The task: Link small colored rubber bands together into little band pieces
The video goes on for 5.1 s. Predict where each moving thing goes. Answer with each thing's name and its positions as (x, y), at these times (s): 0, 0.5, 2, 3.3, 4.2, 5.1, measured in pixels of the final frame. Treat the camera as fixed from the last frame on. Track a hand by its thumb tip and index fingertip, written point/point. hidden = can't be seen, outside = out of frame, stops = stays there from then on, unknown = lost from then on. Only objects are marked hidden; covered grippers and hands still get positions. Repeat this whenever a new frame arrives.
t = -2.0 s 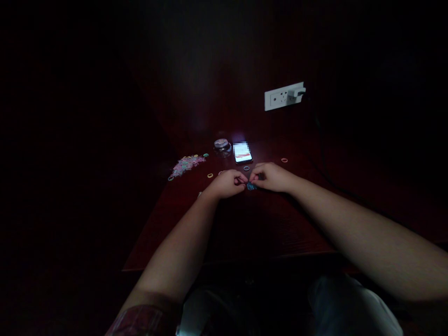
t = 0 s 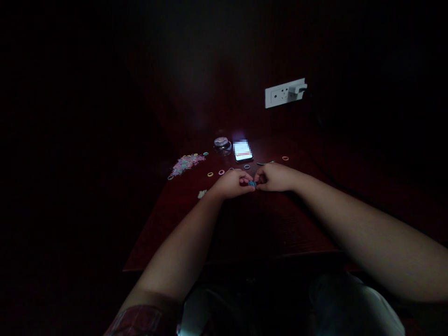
left hand: (254, 190)/(254, 183) (253, 191)/(251, 181) (245, 185)/(248, 183) (190, 175)/(192, 172) (183, 174)/(181, 173) (183, 175)/(183, 176)
right hand: (258, 188)/(257, 184) (256, 187)/(255, 183) (257, 187)/(255, 183) (260, 173)/(254, 176) stops

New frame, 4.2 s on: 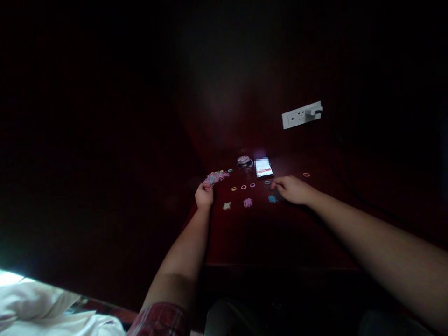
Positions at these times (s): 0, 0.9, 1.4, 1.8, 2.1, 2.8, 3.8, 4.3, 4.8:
small pale rubber band: hidden hidden (208, 186) (208, 185) (236, 179) (265, 185) stops
left hand: (211, 188)/(210, 187) (211, 189)/(210, 190) (209, 187)/(209, 187) (207, 185)/(207, 184) (234, 180)/(235, 179) (265, 189)/(264, 187) stops
right hand: (277, 186)/(272, 190) (276, 188)/(271, 191) (275, 189)/(271, 192) (273, 191)/(272, 194) (269, 193)/(267, 189) (267, 187)/(267, 186) (270, 191)/(270, 185) (271, 189)/(271, 189) (271, 187)/(271, 188)

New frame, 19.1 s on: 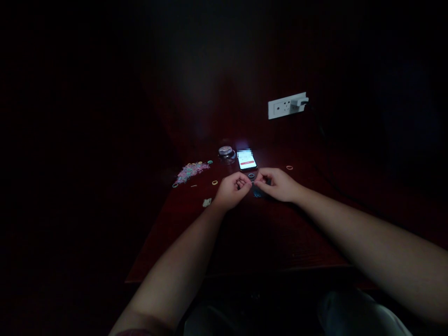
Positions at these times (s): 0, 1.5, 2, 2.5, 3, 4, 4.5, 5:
small pale rubber band: (253, 183) (253, 184) (254, 183) (254, 182) (252, 183) (204, 204) stops
left hand: (252, 184)/(250, 185) (252, 185)/(250, 186) (252, 185)/(250, 186) (252, 184)/(250, 185) (251, 184)/(249, 186) (200, 207)/(201, 207) (203, 205)/(202, 206) (204, 206)/(203, 206)

